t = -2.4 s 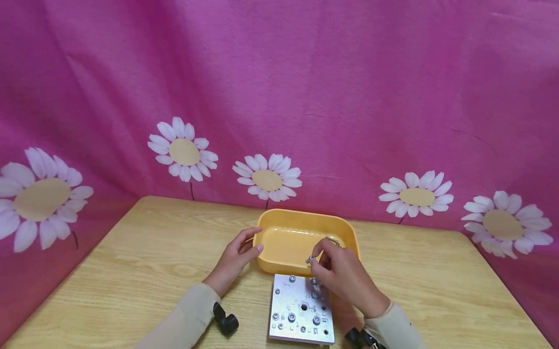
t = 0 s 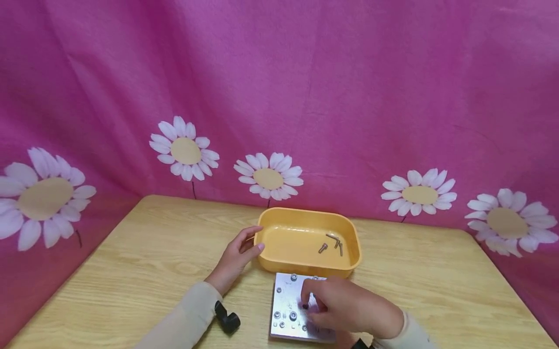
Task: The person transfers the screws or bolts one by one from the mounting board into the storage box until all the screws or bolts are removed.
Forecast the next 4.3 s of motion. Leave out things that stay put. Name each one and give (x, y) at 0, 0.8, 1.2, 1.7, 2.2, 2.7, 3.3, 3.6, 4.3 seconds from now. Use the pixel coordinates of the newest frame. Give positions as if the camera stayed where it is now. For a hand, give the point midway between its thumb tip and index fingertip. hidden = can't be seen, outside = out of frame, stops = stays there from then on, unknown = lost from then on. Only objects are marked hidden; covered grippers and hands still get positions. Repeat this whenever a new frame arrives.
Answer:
right hand: (307, 308) (302, 325) (302, 323) (303, 323) (302, 324) (302, 321) stops

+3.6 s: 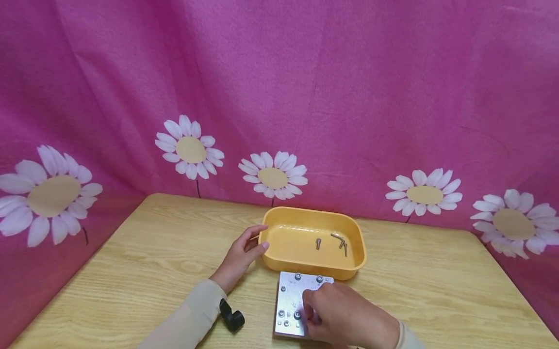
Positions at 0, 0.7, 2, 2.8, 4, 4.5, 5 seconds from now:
small silver screw: hidden hidden (310, 302) (312, 273) (320, 249) hidden hidden
right hand: (308, 317) (309, 317) (312, 299) (319, 266) (326, 242) (328, 239) (325, 243)

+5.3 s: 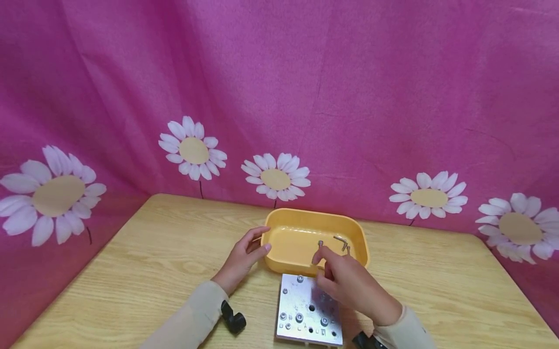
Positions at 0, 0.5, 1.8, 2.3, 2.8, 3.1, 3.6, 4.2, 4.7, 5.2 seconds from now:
right hand: (316, 267) (292, 317) (287, 328) (287, 326) (289, 324) (289, 325) (288, 328) stops

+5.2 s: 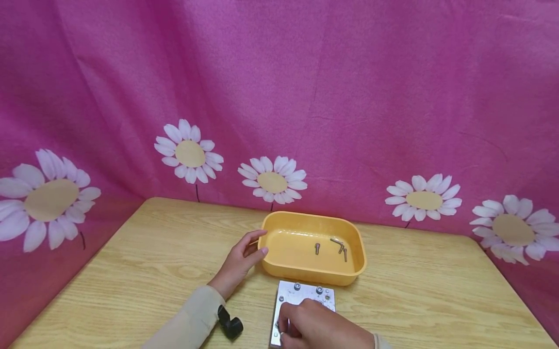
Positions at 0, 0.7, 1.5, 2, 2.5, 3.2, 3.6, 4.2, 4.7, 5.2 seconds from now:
small silver screw: hidden hidden (291, 308) (307, 283) (319, 270) (327, 261) (329, 259) (299, 264) hidden hidden
right hand: (283, 334) (284, 327) (294, 306) (313, 277) (325, 262) (334, 253) (333, 251) (333, 250) (316, 264) (290, 303)

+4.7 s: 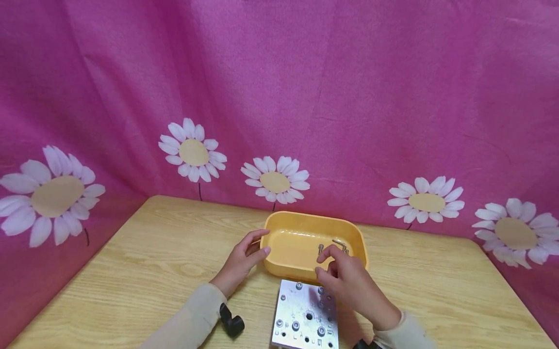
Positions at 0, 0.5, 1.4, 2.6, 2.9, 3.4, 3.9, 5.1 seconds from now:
medium silver screw: (279, 323) (279, 323) (279, 324) (280, 323) (280, 322) (280, 322) (280, 324) (292, 302)
right hand: (318, 264) (292, 302) (282, 324) (284, 320) (284, 318) (283, 319) (283, 321) (297, 292)

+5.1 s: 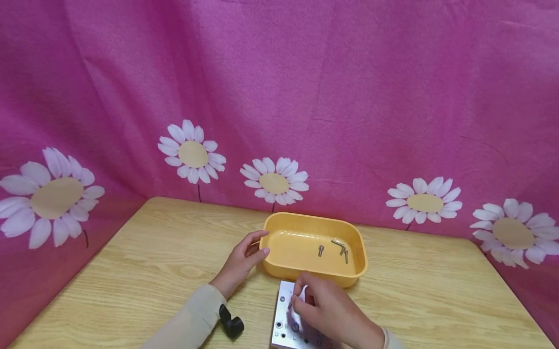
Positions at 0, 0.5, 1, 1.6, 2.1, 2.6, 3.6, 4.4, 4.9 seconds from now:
medium silver screw: (292, 302) (312, 279) (322, 268) (330, 266) (332, 267) (321, 270) (321, 270) hidden hidden
right hand: (296, 293) (317, 271) (328, 262) (335, 258) (337, 257) (337, 252) (322, 261) (288, 291) (286, 293)

